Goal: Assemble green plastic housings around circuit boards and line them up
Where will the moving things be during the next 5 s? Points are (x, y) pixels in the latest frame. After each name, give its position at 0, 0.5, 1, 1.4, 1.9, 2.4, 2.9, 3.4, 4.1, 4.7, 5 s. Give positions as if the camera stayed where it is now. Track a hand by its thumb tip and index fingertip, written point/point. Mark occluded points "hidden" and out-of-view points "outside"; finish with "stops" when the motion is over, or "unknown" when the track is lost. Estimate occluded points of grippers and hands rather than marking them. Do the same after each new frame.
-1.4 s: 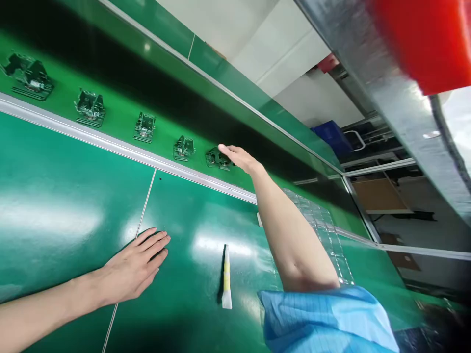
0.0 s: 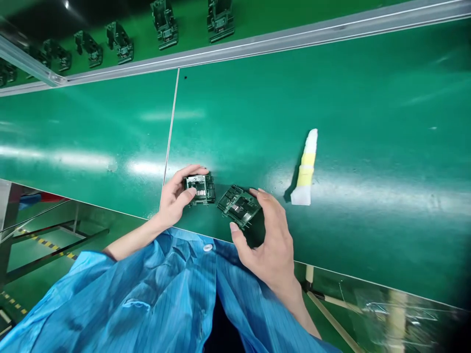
green plastic housing with circuit board: (199, 189) (204, 187) (206, 187) (207, 194) (206, 187) (214, 201) (214, 207) (222, 195) (222, 195) (203, 197) (202, 199)
green plastic housing with circuit board: (239, 206) (242, 206) (242, 206) (243, 206) (281, 188) (248, 208) (251, 215) (261, 219) (283, 226) (229, 211) (230, 213)
left hand: (195, 189)/(198, 167) (202, 177)/(207, 176) (212, 180)/(210, 177) (215, 188)/(211, 186) (201, 197)/(200, 154) (214, 219)/(219, 180) (211, 223)/(217, 182) (220, 220)/(224, 161) (214, 202)/(224, 169) (204, 219)/(209, 176) (203, 224)/(211, 179)
right hand: (234, 220)/(256, 188) (234, 219)/(258, 189) (234, 220)/(262, 190) (233, 220)/(261, 190) (263, 208)/(289, 175) (243, 222)/(252, 184) (246, 229)/(254, 189) (247, 236)/(278, 193) (265, 239)/(300, 209) (226, 224)/(228, 186) (219, 228)/(231, 184)

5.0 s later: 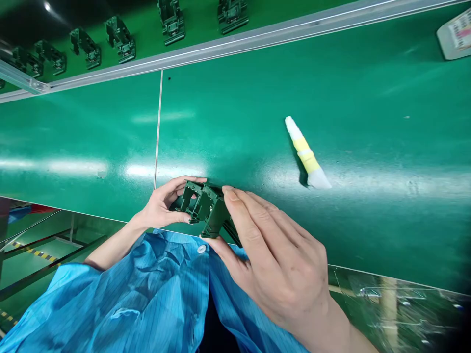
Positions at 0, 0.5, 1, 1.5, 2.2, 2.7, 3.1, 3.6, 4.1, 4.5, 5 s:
green plastic housing with circuit board: (191, 200) (203, 205) (206, 218) (204, 216) (198, 215) (194, 209) (187, 199) (190, 175) (200, 164) (198, 164) (185, 201)
green plastic housing with circuit board: (215, 214) (239, 213) (243, 214) (241, 217) (233, 217) (239, 213) (219, 202) stops
white swab tool with yellow tape: (306, 154) (306, 154) (306, 154) (306, 154) (306, 154) (306, 154) (306, 154) (382, 130) hidden hidden outside
left hand: (193, 225)/(199, 179) (205, 232)/(205, 179) (218, 244)/(225, 190) (207, 237)/(206, 189) (203, 241)/(195, 188) (200, 233)/(189, 184) (193, 215)/(183, 180) (194, 188)/(188, 155) (203, 180)/(201, 144) (203, 177)/(202, 143) (185, 234)/(188, 169)
right hand: (208, 229)/(212, 185) (230, 228)/(260, 188) (237, 226)/(252, 184) (230, 232)/(272, 190) (224, 233)/(258, 186) (231, 230)/(258, 181) (223, 234)/(243, 178) (386, 138)/(378, 132) unknown

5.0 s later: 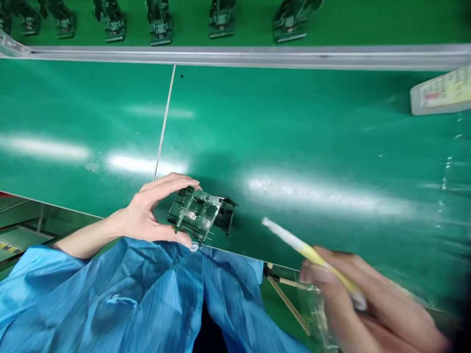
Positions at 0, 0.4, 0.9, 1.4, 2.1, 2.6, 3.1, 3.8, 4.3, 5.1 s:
green plastic housing with circuit board: (195, 214) (215, 256) (219, 258) (217, 252) (218, 251) (220, 250) (206, 235) (188, 212) (188, 220) (206, 225)
green plastic housing with circuit board: (226, 215) (226, 215) (226, 215) (226, 215) (226, 215) (226, 215) (226, 215) (220, 224) (231, 262) (263, 267)
white swab tool with yellow tape: (427, 217) (257, 273) (252, 275) (248, 273) (248, 273) (244, 270) (270, 244) (302, 212) stops
left hand: (192, 247)/(203, 182) (206, 297)/(226, 221) (210, 298)/(231, 226) (208, 294)/(228, 221) (209, 286)/(227, 217) (211, 284)/(228, 219) (204, 271)/(209, 204) (187, 231)/(184, 191) (191, 251)/(192, 196) (203, 244)/(207, 198)

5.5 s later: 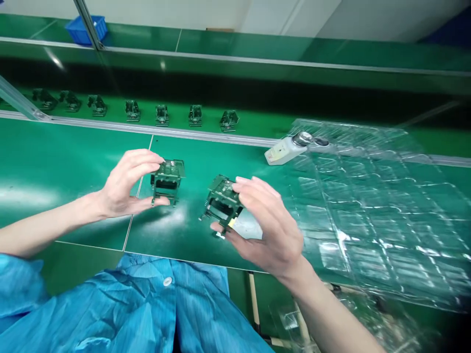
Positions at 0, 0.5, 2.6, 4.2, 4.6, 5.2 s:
green plastic housing with circuit board: (167, 182) (175, 183) (171, 223) (359, 247) (333, 231) (333, 231)
green plastic housing with circuit board: (223, 203) (218, 202) (185, 236) hidden (337, 268) (337, 268)
left hand: (170, 202)/(164, 171) (164, 197)/(166, 187) (140, 209)/(143, 183) unknown
right hand: (214, 220)/(226, 200) (215, 220)/(218, 208) (176, 246)/(183, 230) (354, 229)/(372, 229) (362, 250)/(367, 246) (232, 131)/(235, 110)

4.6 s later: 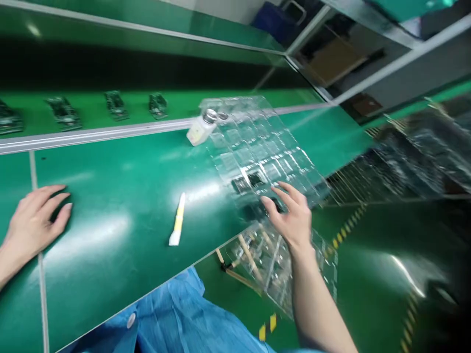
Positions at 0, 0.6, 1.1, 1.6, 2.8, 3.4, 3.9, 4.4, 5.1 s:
green plastic housing with circuit board: (116, 105) (116, 105) (115, 110) (77, 277) (73, 257) (73, 257) (77, 257) (67, 264) (67, 270)
green plastic housing with circuit board: (158, 106) (146, 100) (127, 102) (112, 258) (118, 270) (130, 271) (102, 252) (92, 264) (110, 254)
right hand: (261, 192)/(262, 185) (147, 114)/(142, 88) (124, 127)/(125, 100) (100, 282)/(101, 234) (114, 283)/(120, 247) (123, 281)/(130, 246) (100, 263)/(101, 230) (95, 275)/(82, 245) (99, 273)/(106, 230)

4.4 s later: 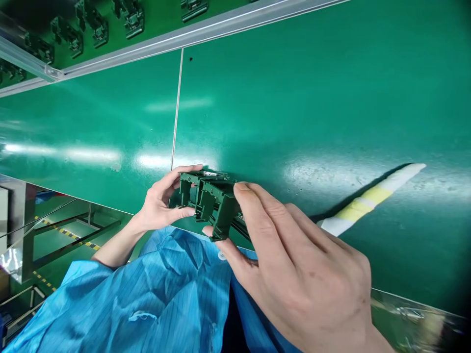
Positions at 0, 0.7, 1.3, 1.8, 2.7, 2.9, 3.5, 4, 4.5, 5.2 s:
green plastic housing with circuit board: (192, 190) (197, 199) (202, 203) (200, 203) (199, 206) (198, 210) (203, 160) (226, 162) (193, 153) (201, 164)
green plastic housing with circuit board: (219, 209) (233, 206) (240, 216) (238, 216) (236, 220) (237, 224) (379, 206) hidden (400, 169) (301, 232)
left hand: (198, 216)/(196, 168) (208, 234)/(225, 166) (203, 232)/(206, 175) (204, 230)/(202, 178) (202, 229)/(201, 182) (203, 234)/(201, 185) (189, 180)/(200, 183) (205, 179)/(221, 204) (162, 133)/(209, 139) (196, 231)/(185, 150)
right hand: (220, 223)/(220, 183) (217, 219)/(236, 178) (220, 227)/(247, 185) (224, 226)/(248, 184) (223, 229)/(245, 192) (223, 236)/(244, 200) (335, 228)/(353, 243) unknown

